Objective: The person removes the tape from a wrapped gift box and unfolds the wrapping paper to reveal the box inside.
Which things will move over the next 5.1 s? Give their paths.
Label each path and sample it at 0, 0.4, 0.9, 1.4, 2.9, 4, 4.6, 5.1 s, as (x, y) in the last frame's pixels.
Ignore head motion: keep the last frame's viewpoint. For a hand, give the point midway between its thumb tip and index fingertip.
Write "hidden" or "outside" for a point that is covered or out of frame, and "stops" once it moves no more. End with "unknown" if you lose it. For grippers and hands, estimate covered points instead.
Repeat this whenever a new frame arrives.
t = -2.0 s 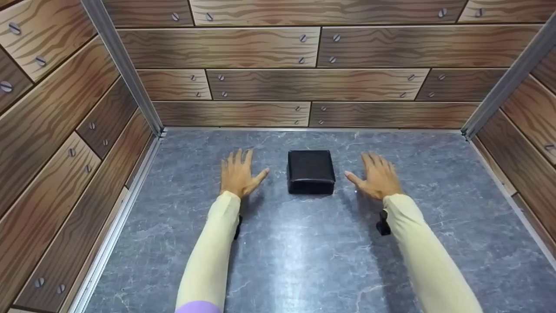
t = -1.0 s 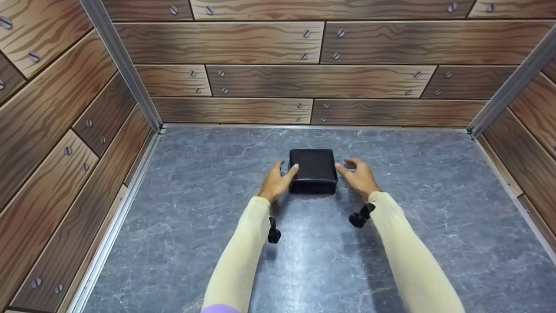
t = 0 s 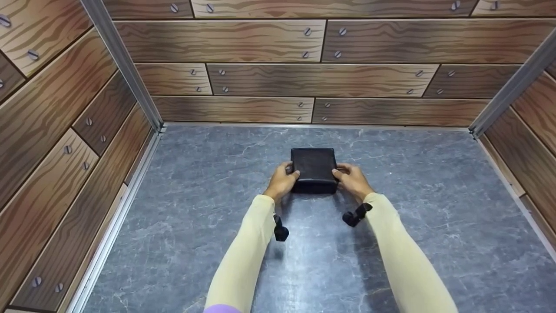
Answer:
left hand: (303, 170) (305, 170) (303, 162) (302, 155) (302, 176) (313, 174) (320, 180) unknown
right hand: (340, 172) (340, 171) (346, 159) (351, 160) (339, 184) (342, 174) (337, 175) (338, 177)

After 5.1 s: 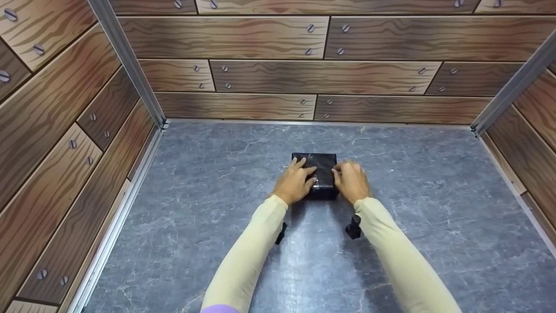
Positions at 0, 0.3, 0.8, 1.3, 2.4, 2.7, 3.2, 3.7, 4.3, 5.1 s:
right hand: (340, 174) (339, 173) (341, 174) (341, 173) (349, 175) (350, 176) (352, 176) (361, 176) (358, 177) (333, 183)

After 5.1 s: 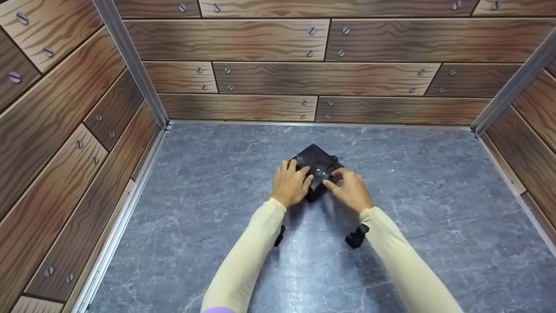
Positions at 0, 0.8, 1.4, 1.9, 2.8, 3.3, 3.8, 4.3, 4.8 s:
right hand: (334, 182) (329, 179) (326, 171) (324, 170) (328, 171) (336, 170) (339, 170) stops

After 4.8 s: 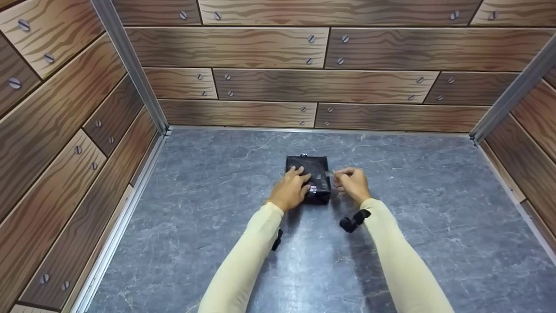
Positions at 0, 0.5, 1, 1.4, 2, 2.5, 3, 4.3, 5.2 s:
left hand: (316, 183) (317, 183) (318, 183) (318, 186) (317, 188) (319, 188) (318, 188) (319, 188) (298, 178)
right hand: (341, 178) (342, 182) (335, 188) (333, 185) (331, 187) (335, 180) (332, 177) (349, 179) (340, 184)

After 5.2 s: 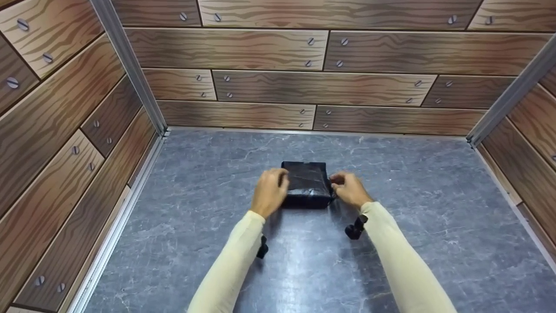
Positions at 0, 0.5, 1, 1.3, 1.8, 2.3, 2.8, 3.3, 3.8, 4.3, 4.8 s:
black wrapping paper: (306, 184) (305, 185) (305, 185) (305, 185) (306, 193) (307, 211) (309, 221) stops
left hand: (297, 180) (287, 194) (285, 196) (283, 198) (285, 202) (286, 210) (291, 227) (288, 231) (290, 219) (287, 212) (286, 199)
right hand: (338, 186) (339, 190) (341, 195) (342, 193) (344, 198) (340, 203) (343, 227) (343, 230) (338, 221) (338, 212) (337, 200)

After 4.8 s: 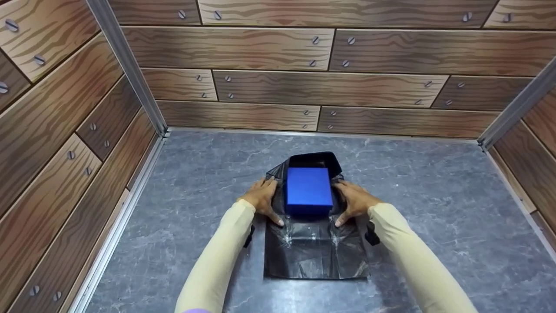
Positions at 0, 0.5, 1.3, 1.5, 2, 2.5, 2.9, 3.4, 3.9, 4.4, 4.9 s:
left hand: (289, 205) (289, 195) (289, 185) (289, 184) (289, 186) (289, 186) (291, 186) (294, 199) (290, 213) (288, 214) (286, 201)
right hand: (341, 206) (340, 194) (337, 183) (336, 181) (335, 183) (336, 183) (337, 185) (339, 190) (340, 216) (342, 213) (339, 197)

